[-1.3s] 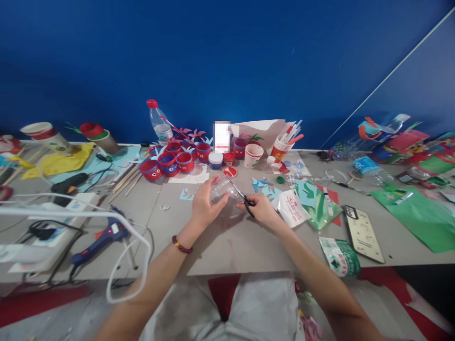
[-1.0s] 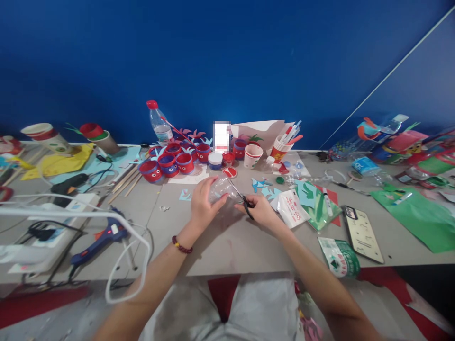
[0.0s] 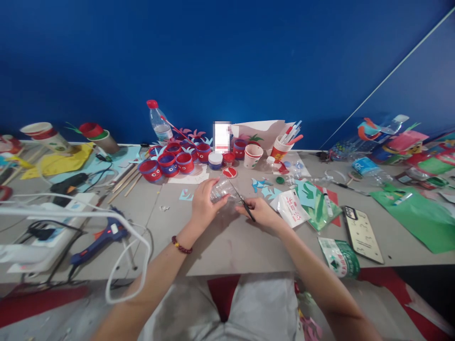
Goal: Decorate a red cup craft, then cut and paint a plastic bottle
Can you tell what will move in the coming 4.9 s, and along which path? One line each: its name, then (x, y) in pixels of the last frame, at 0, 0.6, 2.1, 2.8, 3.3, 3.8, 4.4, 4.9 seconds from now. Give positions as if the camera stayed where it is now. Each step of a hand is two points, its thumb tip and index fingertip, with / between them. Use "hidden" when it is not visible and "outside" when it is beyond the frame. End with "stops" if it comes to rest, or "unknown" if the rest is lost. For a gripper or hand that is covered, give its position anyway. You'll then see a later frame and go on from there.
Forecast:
black-handled scissors: (245, 204) (245, 204) (254, 191) (260, 189) (300, 170) (335, 154) (323, 153) (285, 177)
clear plastic bottle body: (221, 191) (221, 191) (223, 191) (207, 186) (215, 187) (216, 189) (219, 192) (213, 187)
clear plastic bottle top with green neck ring: hidden hidden (239, 193) (242, 189) (282, 177) (317, 166) (315, 169) (315, 169)
left hand: (227, 194)/(219, 180) (228, 195)/(219, 181) (220, 186)/(223, 182) (198, 178)/(210, 175) (205, 179)/(215, 176) (209, 180)/(217, 177) (213, 181)/(221, 180) (222, 187)/(216, 177)
right hand: (235, 211)/(244, 214) (235, 211)/(246, 215) (244, 197)/(247, 193) (246, 190)/(250, 189) unknown

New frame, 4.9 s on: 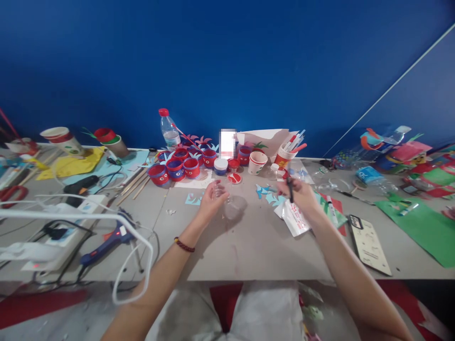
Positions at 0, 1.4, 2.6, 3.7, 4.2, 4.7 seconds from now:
black-handled scissors: (290, 184) (246, 206) (248, 205) (245, 208) (248, 205) (249, 206)
clear plastic bottle body: (220, 192) (223, 197) (224, 198) (227, 198) (226, 198) (228, 202)
left hand: (229, 192)/(222, 182) (230, 199)/(222, 187) (230, 200)/(222, 187) (233, 200)/(226, 189) (232, 201)/(224, 188) (235, 207)/(229, 191)
right hand: (274, 188)/(277, 190) (241, 212)/(253, 216) (242, 211)/(252, 216) (236, 211)/(251, 219) (240, 210)/(253, 215) (242, 211)/(254, 217)

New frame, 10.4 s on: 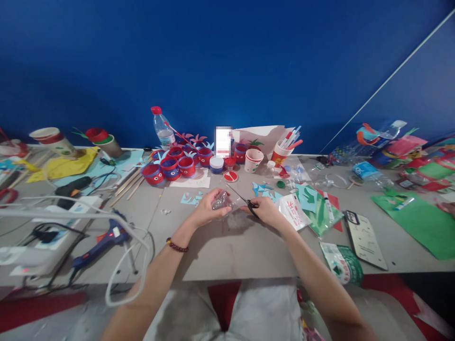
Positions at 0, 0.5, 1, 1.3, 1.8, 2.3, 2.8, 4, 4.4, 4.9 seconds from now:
left hand: (231, 208)/(229, 197) (229, 203)/(225, 188) (232, 208)/(225, 197) (230, 206)/(225, 197) (231, 203)/(225, 185) (228, 202)/(219, 184) stops

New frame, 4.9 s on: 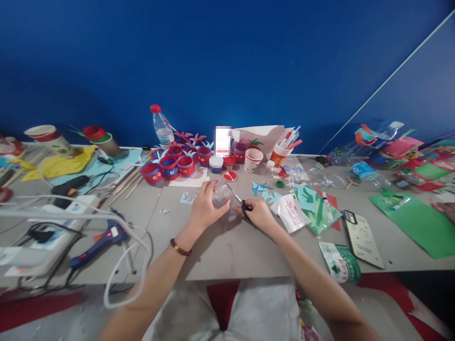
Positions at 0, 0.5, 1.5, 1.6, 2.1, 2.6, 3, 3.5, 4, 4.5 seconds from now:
black-handled scissors: (242, 205) (241, 205) (243, 205) (245, 203) (252, 198) (248, 200) (243, 204) (240, 208) (257, 191) (251, 196)
clear plastic bottle body: (221, 194) (221, 194) (217, 192) (216, 191) (228, 202) (229, 201) (229, 203) (229, 203) (223, 199) (220, 194)
left hand: (228, 199)/(220, 180) (226, 198)/(220, 181) (225, 196)/(213, 181) (224, 196)/(211, 180) (231, 206)/(228, 188) (230, 208)/(230, 188) (232, 210)/(232, 192) (230, 213)/(234, 194) (231, 206)/(222, 184) (225, 197)/(217, 177)
right hand: (235, 209)/(247, 216) (234, 212)/(248, 216) (233, 209)/(244, 216) (234, 207)/(245, 215) (239, 203)/(239, 199) (239, 204)/(240, 205) (246, 208)/(242, 205) (247, 206)/(242, 206) (252, 192)/(254, 195) (244, 201)/(248, 204)

